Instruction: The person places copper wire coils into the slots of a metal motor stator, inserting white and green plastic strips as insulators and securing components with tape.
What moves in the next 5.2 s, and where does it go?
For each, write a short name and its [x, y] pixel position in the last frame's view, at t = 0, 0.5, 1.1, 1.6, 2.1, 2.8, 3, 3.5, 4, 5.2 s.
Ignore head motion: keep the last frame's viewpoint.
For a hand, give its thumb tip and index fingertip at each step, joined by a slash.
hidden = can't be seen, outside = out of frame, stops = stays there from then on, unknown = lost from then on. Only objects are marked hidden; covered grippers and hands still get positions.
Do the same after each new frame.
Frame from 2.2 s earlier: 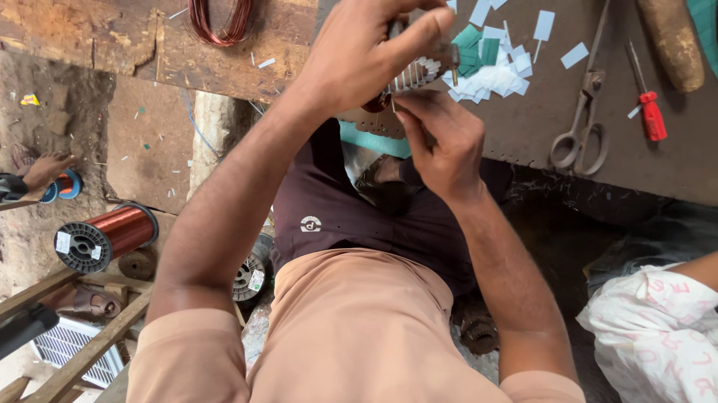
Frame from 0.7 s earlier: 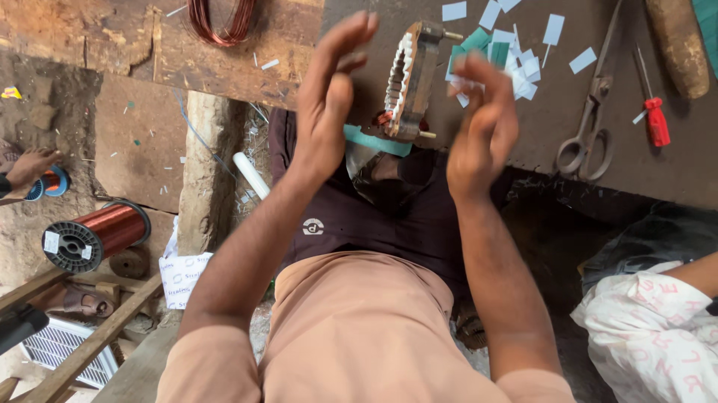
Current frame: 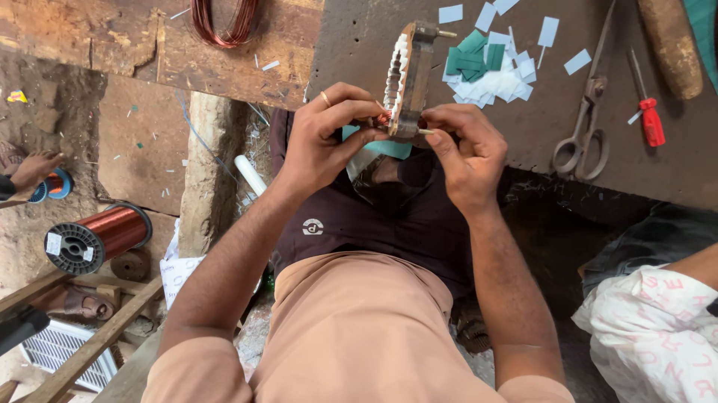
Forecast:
metal motor stator: [409, 82] [409, 81] [407, 84] [408, 101] [409, 101] [408, 95] [408, 95] [403, 95] [408, 96] [400, 101]
left hand: [382, 135]/[381, 113] [374, 132]/[382, 109] [369, 126]/[378, 108] [380, 96]/[387, 99] [388, 81]/[381, 103] [385, 61]/[392, 94] [383, 60]/[392, 93] [381, 84]/[382, 94] [387, 53]/[373, 44] [318, 78]/[324, 78]
right hand: [431, 133]/[431, 118] [423, 133]/[425, 117] [420, 133]/[423, 122] [456, 97]/[435, 97] [447, 117]/[450, 82] [422, 136]/[424, 140] [500, 104]/[480, 116] [435, 120]/[436, 94] [424, 124]/[431, 95] [412, 126]/[417, 109]

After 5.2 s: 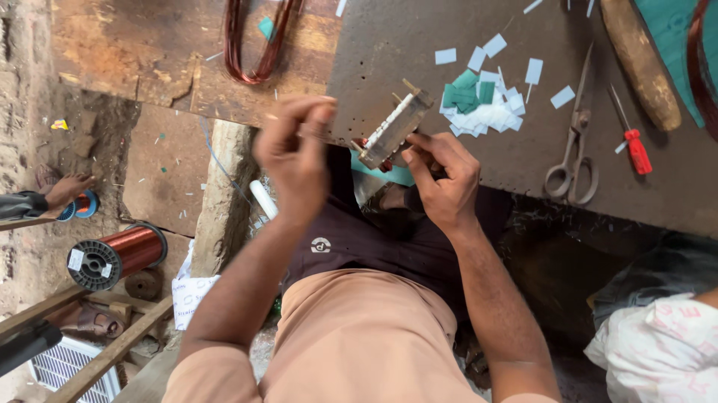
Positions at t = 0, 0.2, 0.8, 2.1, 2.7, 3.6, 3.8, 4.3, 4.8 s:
copper wire coil: [257, 36] [257, 36] [221, 44] [409, 224] [418, 214] [444, 203] [491, 227] [433, 156] [407, 140]
left hand: [323, 110]/[328, 110] [247, 2]/[254, 6] outside [332, 208]/[338, 220] [355, 170]/[359, 201] [373, 172]/[378, 175] [283, 42]/[304, 64] [371, 132]/[374, 127] [368, 123]/[363, 121]
right hand: [408, 151]/[412, 136] [410, 149]/[413, 139] [415, 149]/[418, 139] [513, 260]/[492, 250] [506, 234]/[489, 234] [449, 239]/[458, 233] [462, 229]/[473, 227] [396, 163]/[408, 157] [391, 162]/[398, 156]

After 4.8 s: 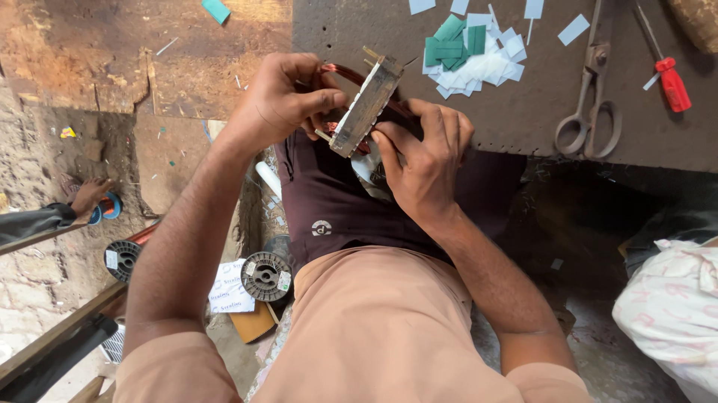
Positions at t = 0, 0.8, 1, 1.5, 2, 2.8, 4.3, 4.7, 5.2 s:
copper wire coil: [387, 110] [380, 131] [377, 127] [389, 128] [385, 123] stops
green insulating strip: hidden hidden hidden hidden [470, 66] [405, 133] hidden hidden hidden
green insulating strip: hidden hidden hidden hidden hidden [424, 85] [424, 85] [436, 80] [376, 198]
left hand: [343, 94]/[338, 92] [341, 89]/[353, 80] [339, 86]/[357, 78] [345, 85]/[357, 76] [230, 53]/[218, 52] [249, 110]/[259, 114] [338, 75]/[342, 68] [284, 67]/[290, 60] [366, 199]/[370, 175]
right hand: [375, 136]/[382, 128] [388, 121]/[392, 109] [389, 120]/[393, 109] [414, 110]/[415, 104] [478, 75]/[486, 66] [406, 146]/[416, 132] [417, 111]/[416, 92] [440, 78]/[444, 72] [375, 209]/[387, 186]

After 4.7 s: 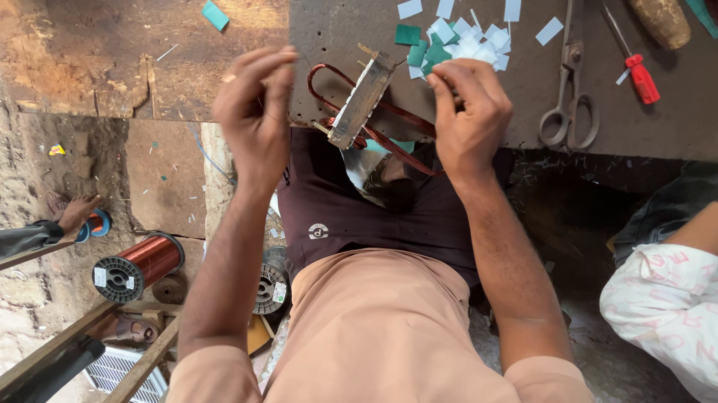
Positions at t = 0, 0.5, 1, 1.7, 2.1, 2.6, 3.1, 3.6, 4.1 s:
metal motor stator: [361, 102] [361, 102] [361, 102] [366, 99] [366, 100] [363, 99] [357, 97] [353, 98] [364, 84]
copper wire coil: [379, 121] [379, 121] [379, 121] [386, 113] [388, 113] [387, 119] [394, 122] [405, 135] [453, 177]
green insulating strip: [430, 74] [378, 184] [387, 173] [375, 120] hidden hidden hidden hidden hidden
left hand: [286, 67]/[291, 60] [367, 188]/[370, 165] [336, 177]/[340, 174] [318, 116]/[343, 100] [324, 112]/[346, 98] [334, 104]/[341, 92] [331, 73]/[332, 60] [343, 83]/[347, 78] [526, 143]/[501, 129]
right hand: [432, 75]/[436, 69] [376, 199]/[387, 175] [395, 182]/[398, 169] [371, 129]/[378, 119] [369, 129]/[376, 119] [407, 150]/[407, 137] [465, 153]/[457, 151] [480, 173]/[480, 159] [499, 185]/[501, 177]

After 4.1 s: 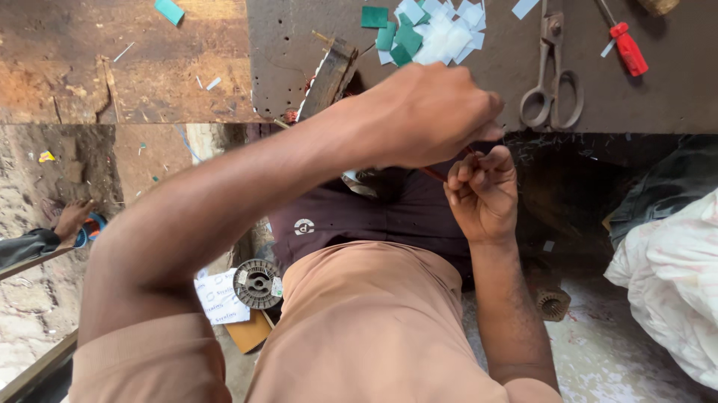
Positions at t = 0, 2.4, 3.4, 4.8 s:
metal motor stator: [328, 78] [346, 100] [336, 103] [342, 107]
copper wire coil: [435, 170] [378, 100] [371, 100] [351, 98]
left hand: [503, 131]/[477, 118] outside/[318, 2] [320, 104]/[324, 93] [319, 91]/[310, 81]
right hand: [483, 176]/[484, 168] [352, 134]/[352, 125] [349, 132]/[351, 120] [351, 140]/[350, 125]

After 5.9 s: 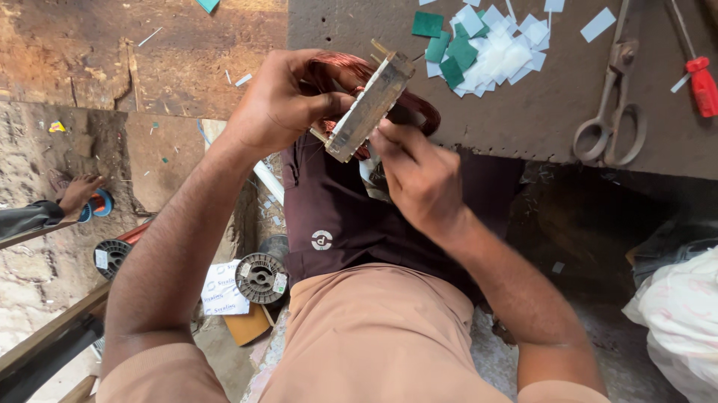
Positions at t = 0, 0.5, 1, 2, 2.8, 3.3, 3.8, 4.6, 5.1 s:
copper wire coil: [370, 95] [374, 99] [392, 109] [395, 127] [392, 135] [389, 135] [387, 134] [396, 135] [389, 132]
left hand: [348, 97]/[353, 88] [349, 103]/[356, 93] [329, 103]/[334, 102] [359, 96]/[367, 89] [356, 91]/[362, 89] [344, 87]/[361, 82] [352, 85]/[372, 57] [356, 95]/[357, 85] [358, 87]/[361, 86]
right hand: [381, 148]/[374, 137] [391, 155]/[389, 127] [433, 140]/[452, 114] [424, 135]/[426, 120] [407, 117]/[402, 100] [408, 114]/[404, 103] [406, 120]/[403, 108] [410, 149]/[413, 142] [406, 166]/[400, 158]

